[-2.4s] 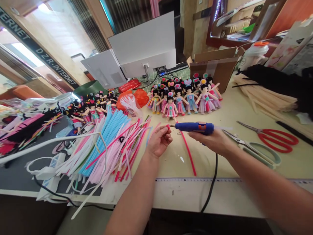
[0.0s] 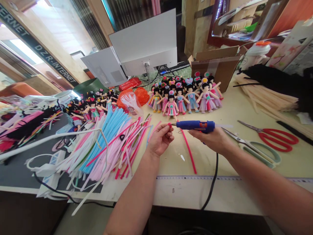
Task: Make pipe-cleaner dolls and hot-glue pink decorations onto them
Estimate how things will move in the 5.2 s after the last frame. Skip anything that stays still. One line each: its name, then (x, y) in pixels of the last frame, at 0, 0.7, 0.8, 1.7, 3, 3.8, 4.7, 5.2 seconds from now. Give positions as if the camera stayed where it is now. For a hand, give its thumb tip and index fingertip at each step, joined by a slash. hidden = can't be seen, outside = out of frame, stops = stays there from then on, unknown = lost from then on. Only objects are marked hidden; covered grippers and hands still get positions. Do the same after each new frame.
red-handled scissors: (270, 136) (270, 136) (270, 136) (270, 136) hidden (190, 135) (192, 143) (190, 141)

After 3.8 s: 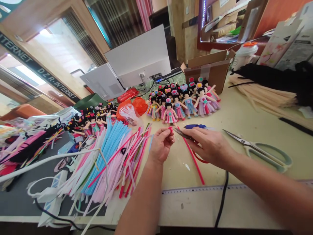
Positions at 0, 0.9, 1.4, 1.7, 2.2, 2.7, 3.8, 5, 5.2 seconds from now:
red-handled scissors: (192, 144) (196, 153) (193, 150) (195, 151) (193, 148) (195, 149) (209, 156) (206, 157) (205, 157)
small pink pipe-cleaner decoration: (171, 129) (170, 129) (170, 129) (175, 131) (178, 132) (177, 133) (180, 136) stops
left hand: (172, 129)/(169, 132) (170, 129)/(167, 131) (170, 130)/(168, 131) (175, 131)/(172, 133) (178, 134)/(175, 134) (178, 133)/(175, 136) (181, 135)/(179, 142) (181, 135)/(177, 140) (181, 135)/(177, 139)
right hand: (188, 139)/(181, 135) (182, 151)/(172, 140) (183, 140)/(180, 140) (181, 141)/(185, 143) (183, 141)/(187, 143) (181, 142)/(186, 144) (185, 138)/(183, 151) (182, 141)/(183, 150) (181, 141)/(182, 150)

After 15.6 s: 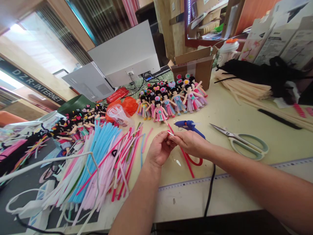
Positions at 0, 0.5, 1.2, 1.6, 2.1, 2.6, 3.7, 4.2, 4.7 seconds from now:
red-handled scissors: (189, 153) (195, 154) (232, 140) (235, 148) stops
small pink pipe-cleaner decoration: (169, 133) (167, 132) (166, 130) (167, 129) (166, 128) (167, 129) (161, 127) stops
left hand: (169, 131)/(168, 136) (168, 130)/(166, 134) (167, 129)/(164, 131) (167, 130)/(165, 131) (168, 129)/(164, 131) (168, 129)/(165, 131) (159, 128)/(160, 129) stops
right hand: (169, 138)/(174, 145) (171, 133)/(178, 150) (217, 123)/(216, 127) outside (302, 82)/outside (299, 81)/outside outside outside outside

